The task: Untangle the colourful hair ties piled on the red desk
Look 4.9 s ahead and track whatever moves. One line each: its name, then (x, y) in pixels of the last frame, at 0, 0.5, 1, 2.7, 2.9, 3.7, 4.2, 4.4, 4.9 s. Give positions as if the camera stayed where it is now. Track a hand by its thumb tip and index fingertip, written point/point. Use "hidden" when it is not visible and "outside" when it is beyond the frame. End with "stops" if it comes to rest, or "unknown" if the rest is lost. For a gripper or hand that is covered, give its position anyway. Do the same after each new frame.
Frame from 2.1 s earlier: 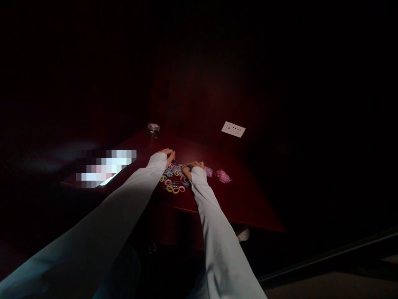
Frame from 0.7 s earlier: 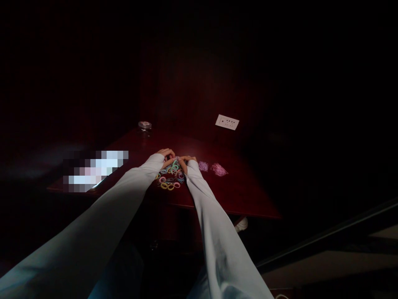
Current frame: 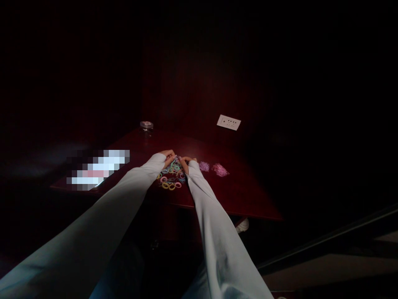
right hand: (179, 157)/(178, 160) (181, 155)/(179, 155) (174, 161)/(174, 164) (176, 155)/(175, 162) (177, 154)/(175, 162) (206, 159)/(206, 161) (206, 160)/(206, 162) (209, 158)/(208, 161) (205, 160)/(203, 159)

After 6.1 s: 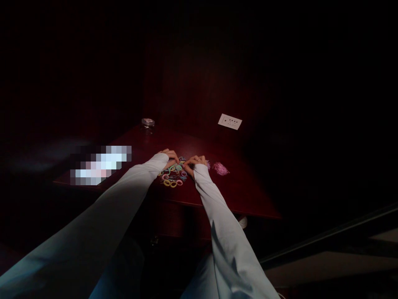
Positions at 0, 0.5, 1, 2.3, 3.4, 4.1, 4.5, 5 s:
left hand: (176, 161)/(177, 164) (180, 166)/(176, 164) (178, 168)/(179, 163) (179, 170)/(179, 164) (180, 158)/(178, 160) stops
right hand: (182, 164)/(183, 166) (190, 158)/(189, 160) (205, 162)/(206, 163) (183, 165)/(183, 165) (185, 159)/(184, 157) (181, 160)/(180, 158) (183, 160)/(183, 163) (183, 158)/(181, 161)

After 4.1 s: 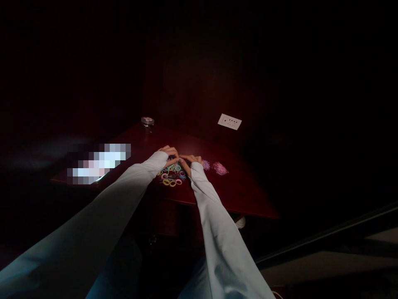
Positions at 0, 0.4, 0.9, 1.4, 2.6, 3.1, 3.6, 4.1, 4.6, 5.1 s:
pink hair tie: (180, 157) (180, 158) (181, 158) (223, 164) hidden hidden hidden hidden hidden hidden
left hand: (179, 158)/(177, 160) (177, 157)/(176, 159) (180, 158)/(177, 160) (177, 156)/(176, 159) (168, 142)/(170, 148) (166, 140)/(169, 148) (164, 141)/(166, 148) (172, 149)/(176, 151) (155, 137)/(163, 147) (158, 143)/(159, 150)
right hand: (180, 158)/(179, 157) (182, 158)/(181, 161) (182, 157)/(180, 160) (225, 161)/(224, 163) (175, 154)/(177, 149) (162, 180)/(166, 154) (188, 152)/(185, 151) (174, 152)/(174, 150) (175, 156)/(170, 157) (181, 152)/(175, 156)

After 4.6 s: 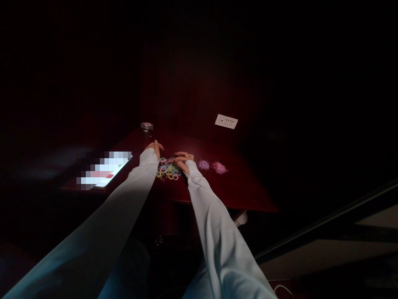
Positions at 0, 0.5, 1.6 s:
left hand: (155, 141)/(163, 151) (159, 147)/(160, 154) (161, 158)/(159, 161)

